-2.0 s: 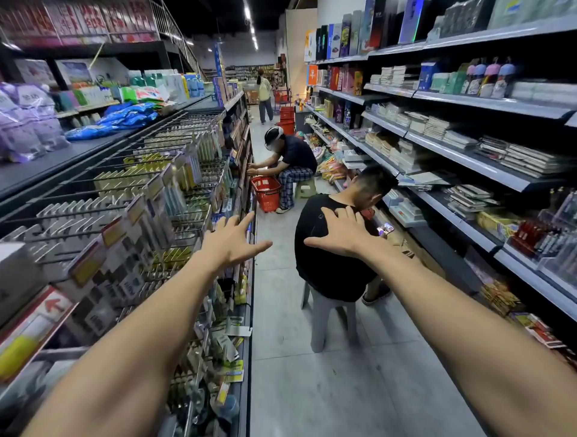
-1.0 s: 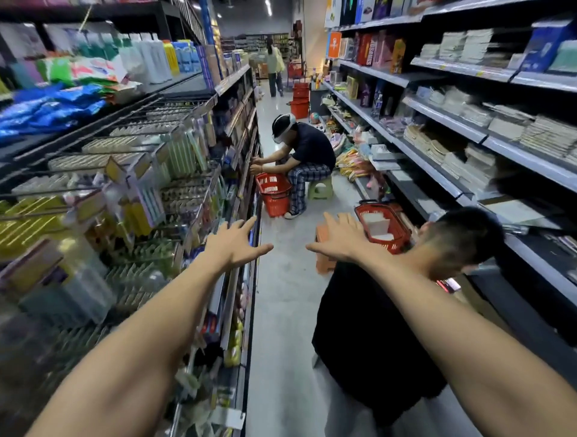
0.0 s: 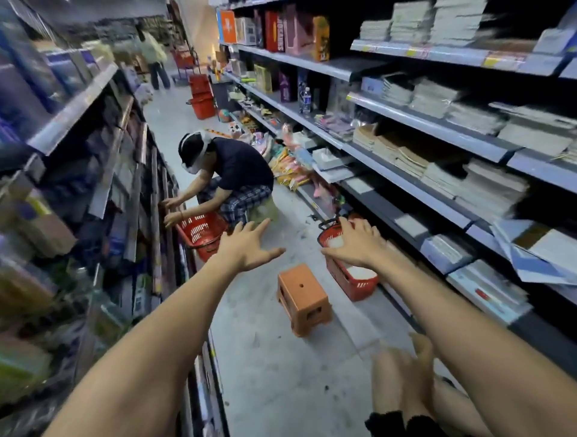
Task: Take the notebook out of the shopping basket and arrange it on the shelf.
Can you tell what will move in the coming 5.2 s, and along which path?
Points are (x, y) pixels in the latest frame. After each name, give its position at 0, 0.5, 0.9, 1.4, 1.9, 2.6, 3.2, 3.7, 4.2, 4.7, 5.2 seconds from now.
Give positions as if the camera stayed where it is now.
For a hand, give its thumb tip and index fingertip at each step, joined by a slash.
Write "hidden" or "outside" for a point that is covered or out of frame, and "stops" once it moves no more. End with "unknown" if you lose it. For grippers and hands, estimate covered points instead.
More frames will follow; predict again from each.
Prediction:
white spiral notebook in plastic wrap: hidden hidden hidden (349, 254) (349, 254) (349, 254) (356, 243) (364, 235) (356, 229) stops
left hand: (286, 246)/(268, 218) (302, 183)/(298, 167) (328, 165)/(329, 154) (351, 172)/(354, 164) (348, 209)/(356, 204) (349, 238)/(357, 232) (350, 237)/(353, 236) (347, 228)/(351, 226) (340, 217)/(340, 217) (345, 214)/(346, 212) (346, 213)/(349, 210)
right hand: (322, 250)/(344, 218) (323, 196)/(347, 180) (343, 180)/(365, 169) (357, 182)/(377, 177) (351, 212)/(367, 215) (347, 241)/(350, 249) (360, 237)/(361, 239) (367, 240)/(370, 236) (368, 241)/(372, 236) (360, 241)/(366, 238) (360, 238)/(366, 234)

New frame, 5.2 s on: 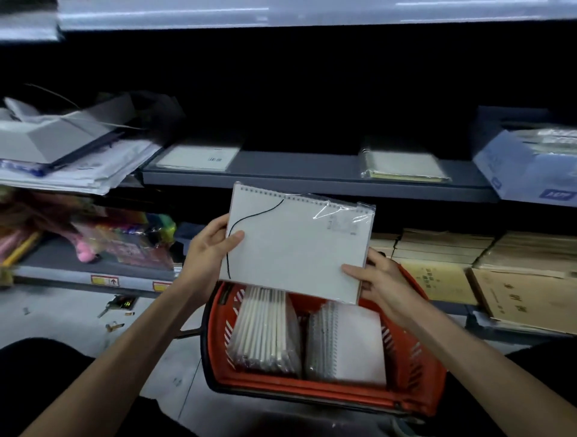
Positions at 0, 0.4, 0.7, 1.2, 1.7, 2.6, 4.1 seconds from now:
white spiral notebook in plastic wrap: (298, 243) (272, 234) (238, 250) (225, 208) (203, 173) (192, 169) (192, 152)
left hand: (242, 235)/(241, 220) (220, 206)/(232, 222) (209, 243)/(219, 240) (153, 219)/(133, 214) (116, 183)/(160, 200) (164, 178)/(169, 183) (245, 182)/(228, 157)
right hand: (343, 272)/(343, 250) (323, 252)/(313, 232) (289, 272)/(264, 264) (261, 236)/(261, 221) (243, 203)/(235, 179) (224, 191)/(224, 177) (267, 194)/(284, 157)

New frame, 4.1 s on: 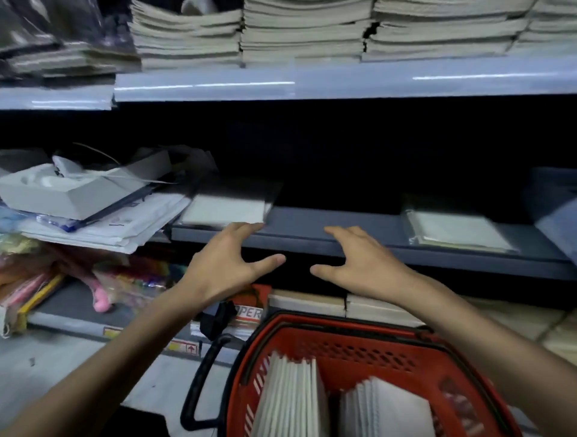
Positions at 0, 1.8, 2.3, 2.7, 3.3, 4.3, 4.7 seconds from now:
white spiral notebook in plastic wrap: (319, 398) (326, 346) (352, 397) (356, 339) (299, 263) (221, 186) (225, 199)
left hand: (285, 254)/(264, 221) (316, 344)/(323, 332) (296, 338)/(295, 339) (315, 350)/(321, 333) (261, 280)/(268, 265) (198, 242)/(189, 190) (201, 221)/(190, 209)
right hand: (307, 266)/(324, 221) (382, 330)/(377, 351) (391, 380)/(387, 351) (400, 342)/(401, 319) (355, 333)/(356, 279) (263, 219)/(268, 193) (256, 212)/(262, 222)

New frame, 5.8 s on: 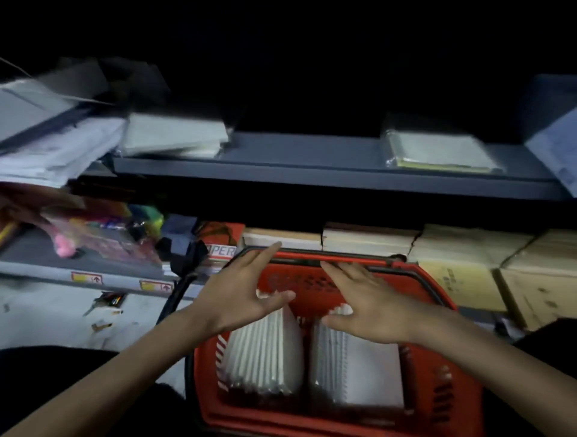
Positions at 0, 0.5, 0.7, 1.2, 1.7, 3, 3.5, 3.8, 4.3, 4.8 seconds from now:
white spiral notebook in plastic wrap: (292, 347) (292, 347) (292, 347) (292, 347) (301, 340) (326, 272) (262, 243) (258, 182) (186, 105) (160, 117)
left hand: (292, 294)/(277, 239) (260, 356)/(281, 346) (252, 351)/(266, 352) (275, 330)/(286, 332) (288, 328)/(300, 324) (248, 260)/(260, 251) (200, 202)/(198, 191) (196, 226)/(203, 204) (158, 189)/(141, 140) (116, 134)/(107, 129)
right hand: (320, 317)/(323, 257) (336, 354)/(331, 315) (337, 352)/(333, 315) (326, 363)/(322, 335) (312, 351)/(317, 340) (381, 324)/(373, 283) (330, 293)/(324, 266) (320, 253)/(314, 226) (237, 169)/(239, 146) (171, 131)/(212, 147)

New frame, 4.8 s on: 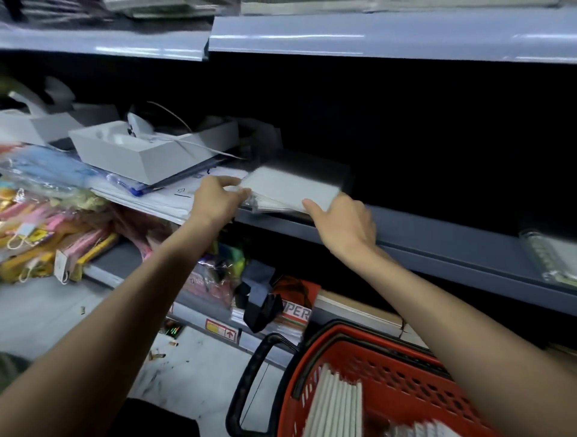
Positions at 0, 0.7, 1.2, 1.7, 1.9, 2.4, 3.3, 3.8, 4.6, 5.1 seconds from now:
white spiral notebook in plastic wrap: (294, 182) (279, 184) (279, 184) (279, 184) (279, 184) (279, 184) (279, 184) (279, 184) (279, 184) hidden
white spiral notebook in plastic wrap: hidden outside outside outside outside outside (464, 402) (399, 344) (344, 177) (309, 188)
left hand: (250, 190)/(240, 184) (384, 278)/(347, 197) (371, 426)/(361, 406) outside/(379, 419) outside/(383, 418) outside (374, 395)/(374, 389) (348, 309)/(338, 279) (296, 252)/(295, 208) (274, 207)/(261, 197)
right hand: (305, 198)/(331, 215) (406, 272)/(448, 196) outside outside outside outside outside/(523, 400) (483, 431)/(471, 385) (384, 239)/(382, 218) (343, 196)/(357, 212)

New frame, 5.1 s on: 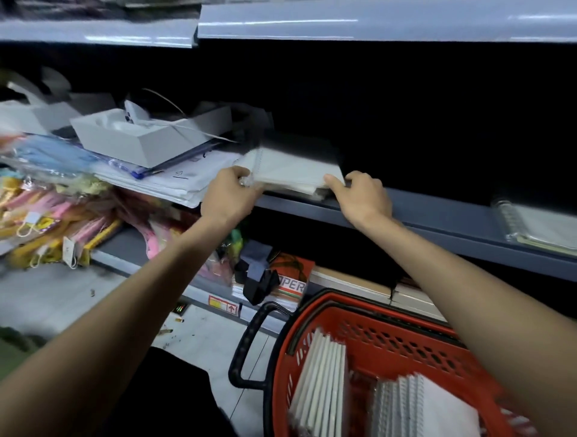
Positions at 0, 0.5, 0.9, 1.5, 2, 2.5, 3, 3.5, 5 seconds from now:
white spiral notebook in plastic wrap: (345, 389) (345, 389) (345, 389) (351, 404) (387, 426) (413, 377) (406, 349) (385, 300) (294, 129)
left hand: (264, 184)/(253, 176) (346, 225)/(307, 168) (371, 340)/(367, 305) (348, 395)/(363, 379) (364, 362)/(380, 365) (342, 338)/(344, 339) (344, 334)/(342, 333) (338, 269)/(343, 261) (247, 154)/(241, 130)
right hand: (328, 172)/(343, 187) (373, 231)/(406, 169) (429, 384)/(435, 313) (403, 421)/(404, 397) (412, 417)/(408, 403) (470, 375)/(455, 345) (504, 377)/(486, 342) (471, 375)/(461, 352) (323, 164)/(325, 152)

